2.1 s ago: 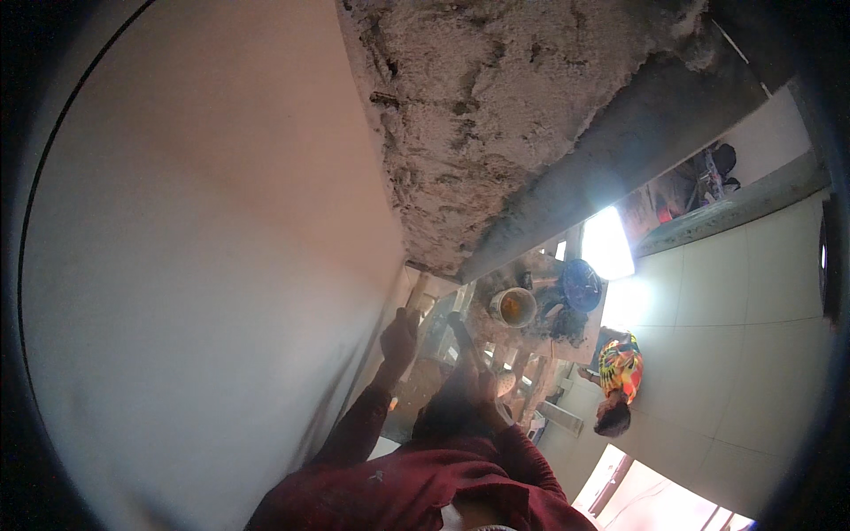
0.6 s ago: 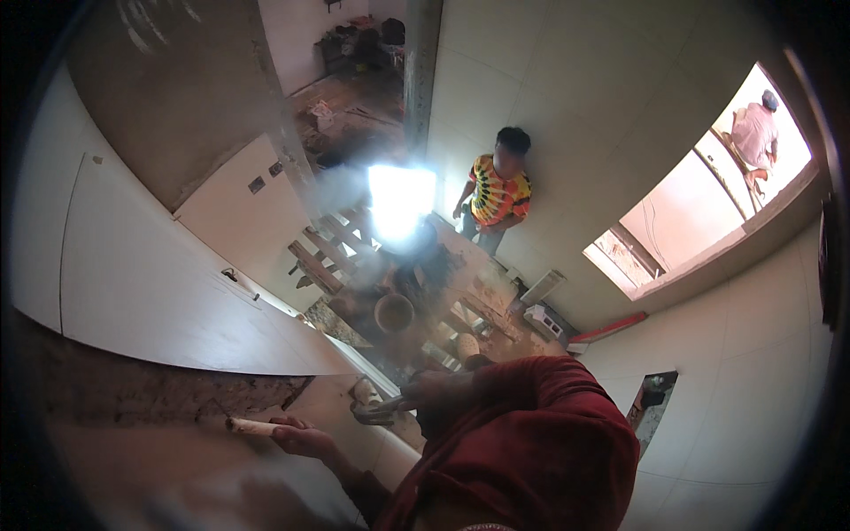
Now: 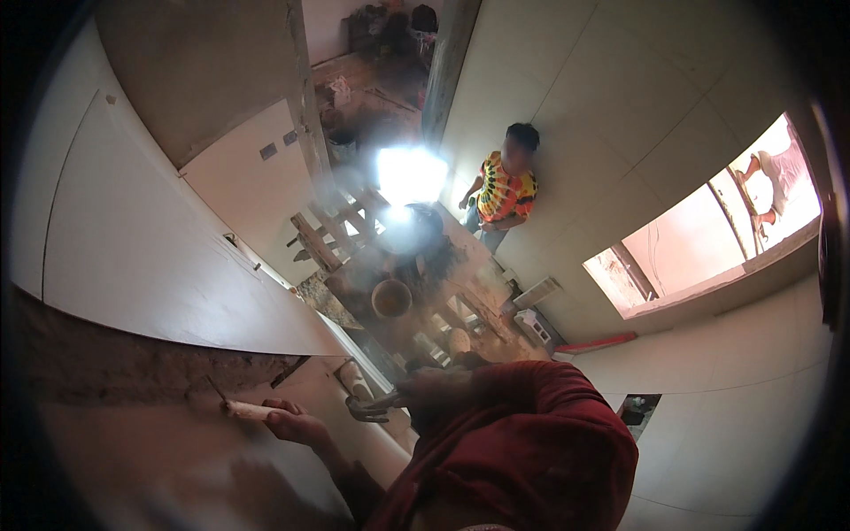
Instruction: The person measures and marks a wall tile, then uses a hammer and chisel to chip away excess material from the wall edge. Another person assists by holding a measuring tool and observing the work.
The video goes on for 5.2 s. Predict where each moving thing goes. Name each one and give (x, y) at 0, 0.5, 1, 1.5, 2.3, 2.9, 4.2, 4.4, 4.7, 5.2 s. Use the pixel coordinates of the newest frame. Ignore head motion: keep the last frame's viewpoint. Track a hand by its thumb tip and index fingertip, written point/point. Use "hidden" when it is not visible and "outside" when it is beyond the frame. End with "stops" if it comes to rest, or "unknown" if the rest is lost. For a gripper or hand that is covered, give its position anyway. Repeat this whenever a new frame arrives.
claw hammer with wooden handle: (390, 401) (393, 399) (393, 385) (397, 397) (404, 383) (395, 336) (326, 256) (326, 257) (323, 247) (309, 258)
chisel with cream-colored handle: (252, 412) (281, 391) (267, 387) (300, 426) (295, 401) (283, 337) (271, 253) (270, 248) (274, 250) (273, 258)
left hand: (266, 413)/(281, 406) (289, 402)/(297, 400) (281, 402)/(281, 397) (326, 424)/(327, 426) (310, 415)/(326, 408) (303, 346)/(316, 353) (277, 265)/(276, 272) (275, 260)/(276, 269) (278, 262)/(276, 271) (281, 270)/(276, 280)
right hand: (398, 407)/(406, 394) (401, 402)/(410, 391) (410, 388)/(412, 376) (410, 403)/(418, 391) (417, 389)/(427, 374) (410, 343)/(422, 332) (344, 260)/(345, 254) (345, 261)/(344, 255) (339, 254)/(338, 247) (315, 250)/(320, 236)

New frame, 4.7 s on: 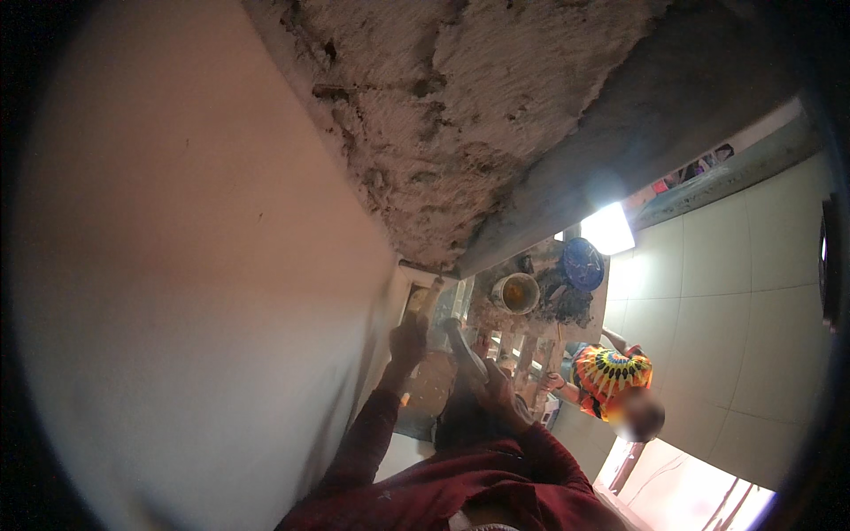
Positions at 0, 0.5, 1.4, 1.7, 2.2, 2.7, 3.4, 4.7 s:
claw hammer with wooden handle: (466, 353) (447, 363) (436, 349) (432, 344) (439, 323) (443, 309) (442, 322) (434, 327)
chisel with cream-colored handle: (430, 300) (425, 300) (422, 290) (423, 288) (432, 283) (429, 284) (430, 282) (424, 289)
right hand: (470, 380)/(477, 363) (456, 365)/(472, 348) (441, 355)/(460, 346) (436, 348)/(452, 342) (441, 342)/(457, 339) (442, 333)/(459, 331) (442, 337)/(460, 333) (435, 338)/(451, 332)

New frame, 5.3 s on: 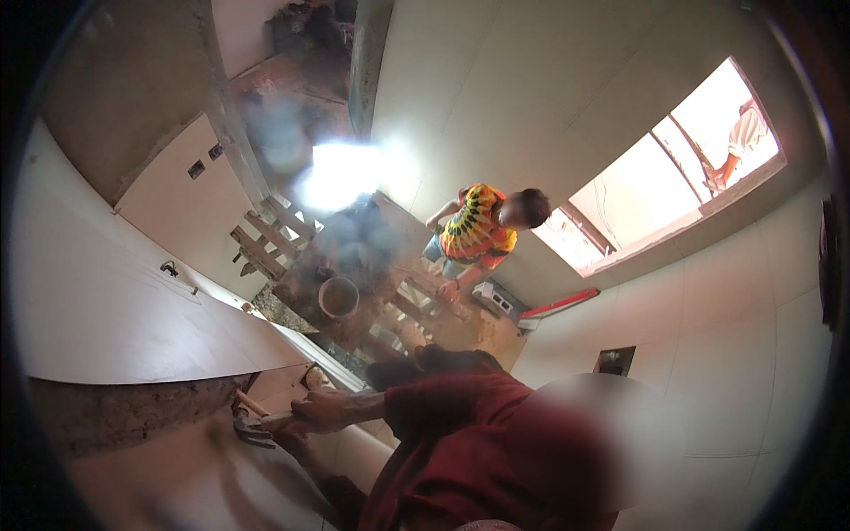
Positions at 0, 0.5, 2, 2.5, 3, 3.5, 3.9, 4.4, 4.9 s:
claw hammer with wooden handle: (279, 421) (283, 430) (301, 418) (306, 432) (321, 471) (321, 469) (325, 475) (312, 461) (318, 458)
chisel with cream-colored handle: (254, 406) (253, 410) (259, 400) (284, 412) (290, 434) (290, 436) (294, 449) (288, 425) (295, 429)
left hand: (268, 420)/(279, 420) (269, 424)/(259, 419) (283, 415)/(264, 410) (308, 425)/(291, 422) (307, 443)/(289, 444) (319, 446)/(308, 443) (313, 453)/(293, 457) (319, 443)/(308, 442) (322, 450)/(306, 447)
right hand: (290, 432)/(304, 414) (299, 438)/(309, 419) (314, 427)/(321, 410) (321, 440)/(319, 423) (330, 474)/(330, 451) (336, 474)/(338, 451) (338, 476)/(338, 453) (328, 469)/(335, 449) (329, 473)/(334, 452)

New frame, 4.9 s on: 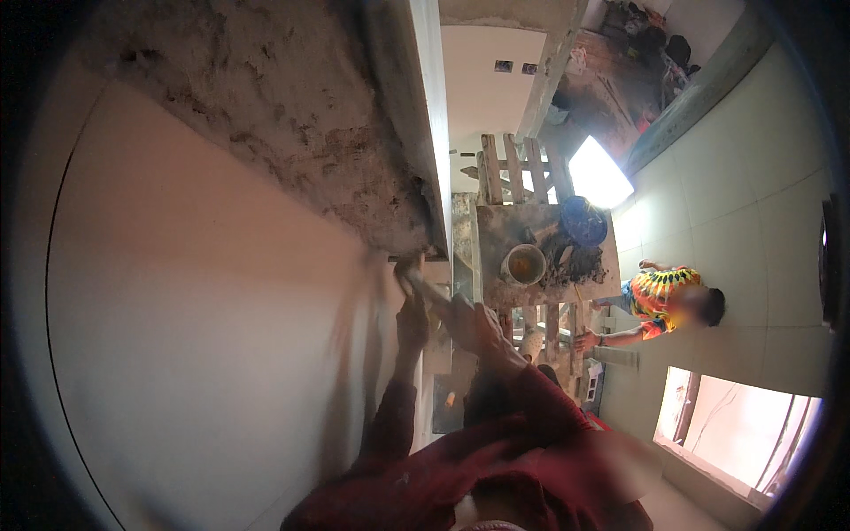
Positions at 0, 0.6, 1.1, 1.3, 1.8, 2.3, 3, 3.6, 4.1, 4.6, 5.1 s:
claw hammer with wooden handle: (433, 299) (446, 330) (459, 330) (466, 328) (451, 293) (423, 320) (430, 301) (455, 340) (488, 326) (459, 294) (464, 312)
chisel with cream-colored handle: (416, 275) (421, 276) (429, 272) (428, 269) (421, 261) (410, 269) (416, 266) (435, 278) (434, 276) (428, 276) (427, 269)
left hand: (412, 309)/(404, 295) (420, 306)/(417, 298) (425, 299)/(420, 297) (427, 299)/(420, 293) (427, 289)/(413, 272) (406, 294)/(396, 286) (424, 296)/(417, 289) (427, 307)/(419, 301) (428, 300)/(415, 307) (429, 296)/(412, 300) (426, 292)/(415, 302)
right hand: (427, 316)/(446, 310) (453, 344)/(470, 338) (473, 346)/(484, 335) (473, 333)/(485, 316) (454, 316)/(474, 304) (432, 323)/(453, 310) (437, 314)/(455, 305) (462, 354)/(473, 344) (479, 331)/(480, 321) (470, 321)/(475, 310) (467, 317)/(472, 307)

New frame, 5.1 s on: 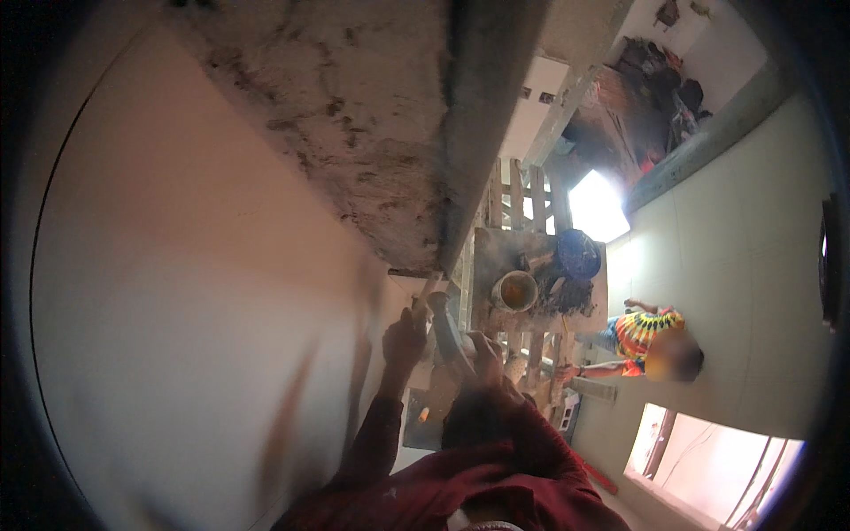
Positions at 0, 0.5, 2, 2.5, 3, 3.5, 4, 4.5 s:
claw hammer with wooden handle: (456, 340) (437, 317) (506, 361) (501, 369) (507, 363) (550, 343) (629, 260) (791, 221)
chisel with cream-colored handle: (426, 292) (412, 295) (414, 297) (422, 301) (434, 304) (411, 298) (311, 87) (368, 6)
left hand: (422, 314)/(410, 322) (413, 319)/(408, 312) (415, 316)/(417, 331) (420, 322)/(433, 337) (427, 325)/(421, 325) (399, 326)/(392, 315) (302, 293)/(354, 289) (320, 126)/(310, 186)
right hand: (458, 346)/(464, 336) (439, 343)/(453, 337) (514, 378)/(524, 377) (509, 385)/(519, 383) (509, 383)/(515, 372) (553, 362)/(550, 347) (604, 321)/(592, 291) (801, 300)/(703, 261)

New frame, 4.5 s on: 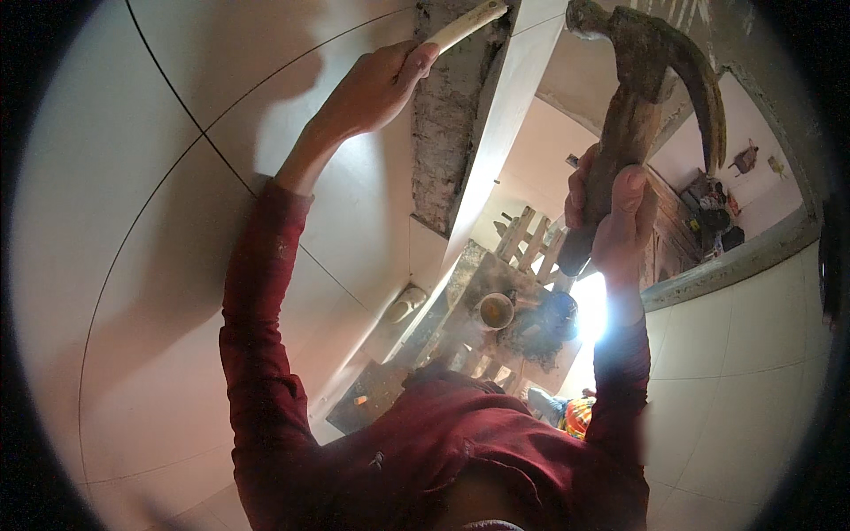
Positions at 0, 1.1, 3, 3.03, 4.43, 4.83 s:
claw hammer with wooden handle: (628, 127) (612, 172) (521, 178) (520, 178) (583, 2) (551, 1)
chisel with cream-colored handle: (460, 29) (466, 89) (476, 109) (474, 110) (445, 37) (452, 22)
left hand: (431, 52)/(411, 78) (450, 113)/(429, 108) (453, 133)/(440, 131) (452, 131)/(438, 131) (420, 66)/(419, 54) (421, 53)/(423, 32)
right hand: (643, 166)/(582, 167) (600, 213)/(577, 189) (473, 212)/(493, 198) (471, 210)/(492, 195) (559, 37)/(593, 39) outside/(561, 1)

